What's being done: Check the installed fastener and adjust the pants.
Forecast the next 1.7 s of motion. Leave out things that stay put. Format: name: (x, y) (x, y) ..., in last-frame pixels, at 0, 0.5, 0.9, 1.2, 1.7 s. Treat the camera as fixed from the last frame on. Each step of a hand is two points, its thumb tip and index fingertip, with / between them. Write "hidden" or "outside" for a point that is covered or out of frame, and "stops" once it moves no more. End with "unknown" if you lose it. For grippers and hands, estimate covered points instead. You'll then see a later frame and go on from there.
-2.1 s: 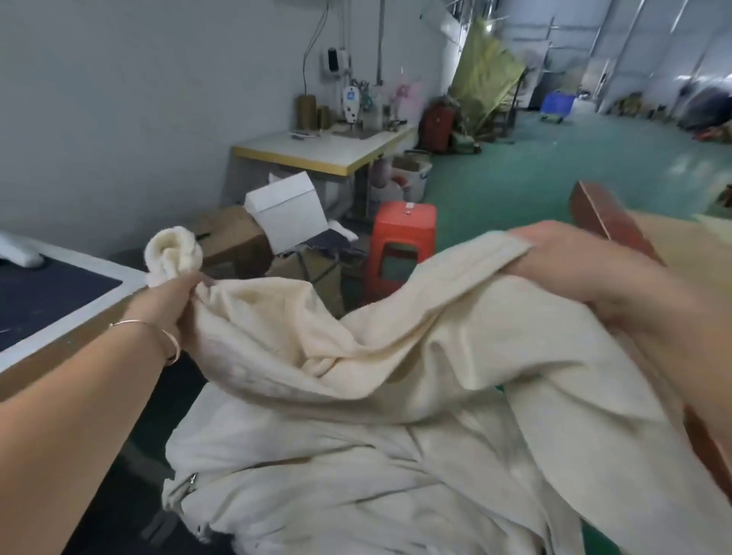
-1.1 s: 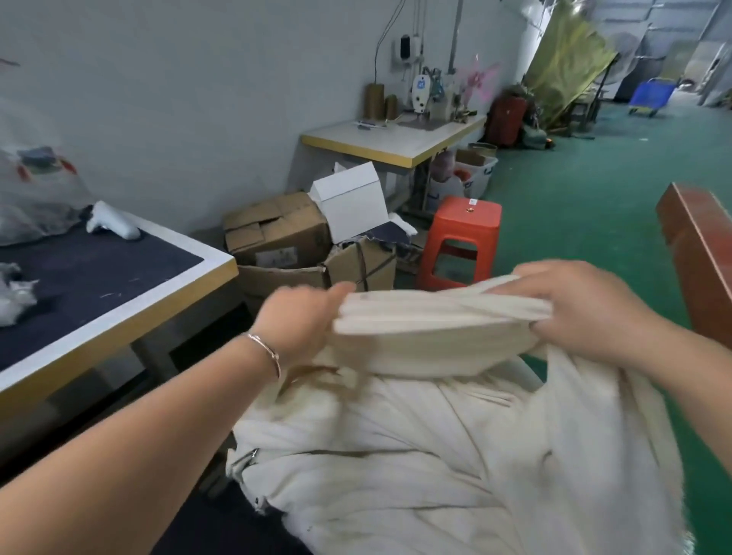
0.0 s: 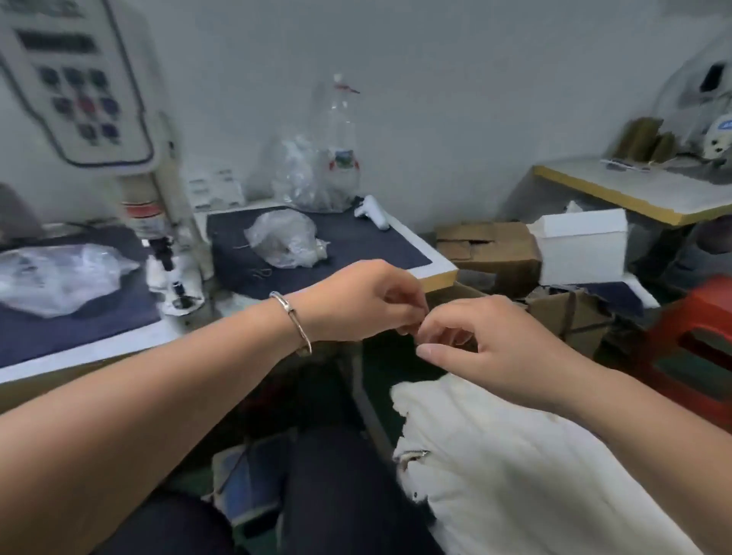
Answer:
right hand: (415, 344)/(414, 347) outside outside outside outside

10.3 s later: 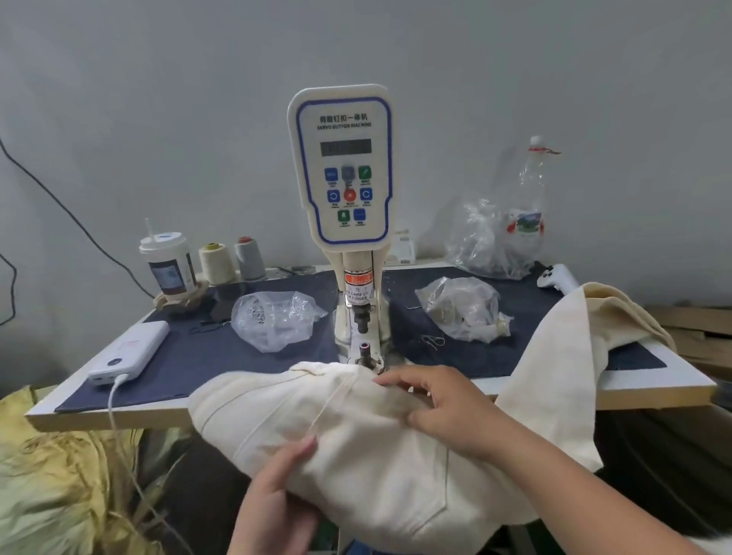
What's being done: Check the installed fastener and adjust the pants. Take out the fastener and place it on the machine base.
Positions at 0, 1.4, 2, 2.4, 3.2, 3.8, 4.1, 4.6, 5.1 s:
cream pants: (395, 458) (545, 368) (540, 384) (525, 351) stops
small metal fastener cap: hidden hidden hidden hidden hidden hidden (412, 321) (368, 340) (363, 334)
left hand: (325, 449)/(347, 416) (473, 385)/(467, 339) (293, 323)/(308, 326) (302, 342)/(302, 359) (306, 348)/(304, 358) stops
right hand: (409, 413)/(370, 378) (513, 350)/(561, 277) (516, 295)/(534, 296) (490, 295)/(474, 294) (452, 318)/(445, 317) (464, 292)/(458, 295) (414, 315)/(413, 310) (370, 342)/(367, 336) (367, 341)/(367, 332)

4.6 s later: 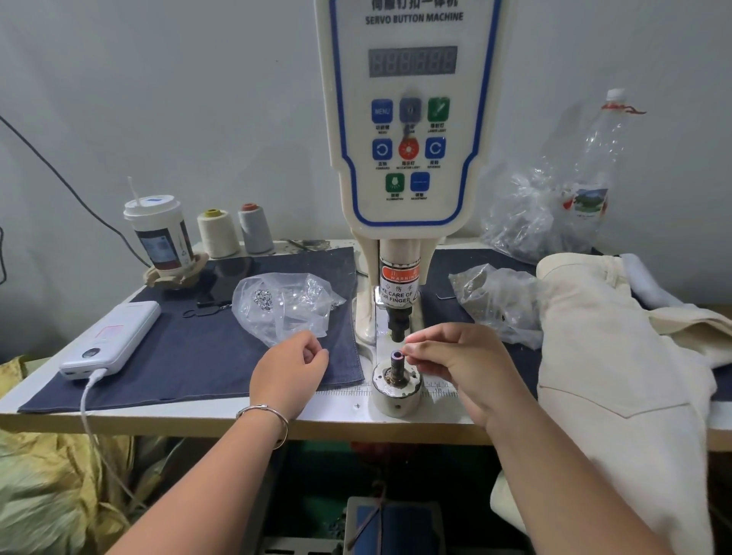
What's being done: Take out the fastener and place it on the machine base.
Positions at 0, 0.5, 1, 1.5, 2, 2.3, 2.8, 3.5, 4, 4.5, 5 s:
left hand: (320, 347)/(317, 359) (320, 347)/(317, 359) (319, 347)/(317, 360) (255, 308)/(261, 311) (257, 295)/(264, 298) (261, 296)/(264, 296) (260, 298)/(256, 289) (251, 288)/(244, 292) (385, 347)/(392, 357) (399, 342)/(394, 354) (398, 347)/(396, 353)
right hand: (407, 351)/(403, 344) (402, 350)/(402, 339) (417, 344)/(409, 331) (467, 362)/(456, 351) (462, 365)/(459, 372) (459, 361)/(459, 372) (458, 359)/(456, 371) (462, 359)/(461, 369) stops

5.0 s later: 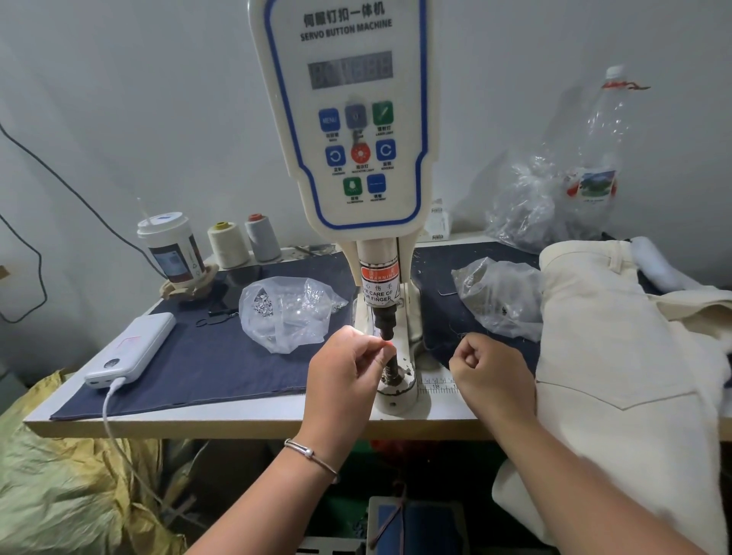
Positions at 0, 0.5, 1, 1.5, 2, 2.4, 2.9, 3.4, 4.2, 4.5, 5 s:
cream pants: (618, 383) (618, 383) (615, 406) (661, 331) (675, 413) (614, 483) (630, 494) outside (668, 470) (618, 469) (570, 472)
left hand: (388, 346)/(387, 351) (364, 364)/(361, 385) (399, 398)/(385, 433) (431, 411)/(412, 446) (477, 423)/(381, 254) (424, 409)/(357, 413) (373, 373)/(357, 393) (521, 341)/(487, 378) (428, 376)/(447, 329) (439, 397)/(456, 430) (432, 453)/(446, 395)
right hand: (462, 356)/(463, 366) (501, 317)/(494, 325) (566, 320)/(624, 301) (712, 206)/(701, 192) outside/(605, 279) (645, 413)/(639, 365) (653, 259)/(634, 253) (467, 520)/(400, 346) (608, 306)/(539, 287) (537, 357)/(533, 334) (486, 382)/(479, 364)

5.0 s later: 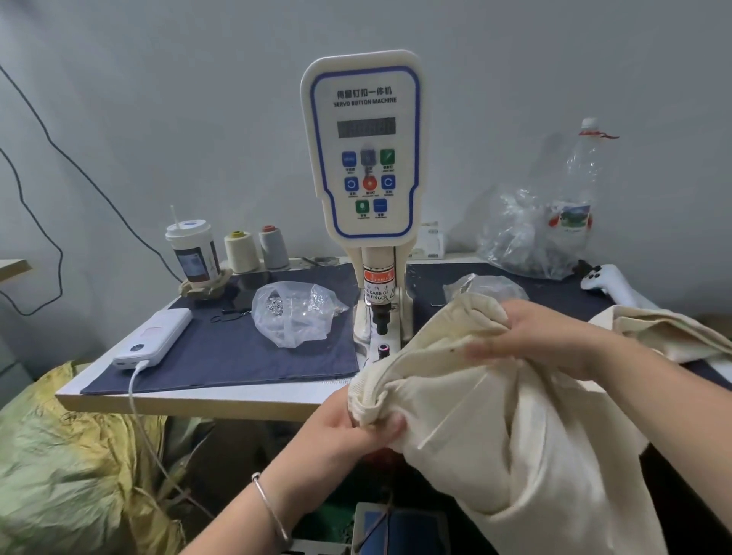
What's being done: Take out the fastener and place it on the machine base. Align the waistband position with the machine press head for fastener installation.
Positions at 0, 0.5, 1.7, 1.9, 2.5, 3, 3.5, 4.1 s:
cream pants: (515, 429) (505, 429) (462, 419) (459, 419) (459, 433) (451, 436) stops
left hand: (411, 411)/(425, 370) (401, 403)/(419, 388) (349, 321)/(355, 335) (357, 318)/(355, 337) (354, 330)/(342, 356) (357, 334)/(344, 359) (355, 334)/(352, 360) (351, 330)/(358, 352)
right hand: (456, 362)/(454, 351) (459, 375)/(442, 362) (419, 325)/(426, 326) (431, 328)/(435, 333) (427, 333)/(440, 342) (428, 334)/(443, 339) (432, 335)/(446, 339) (435, 337)/(448, 339)

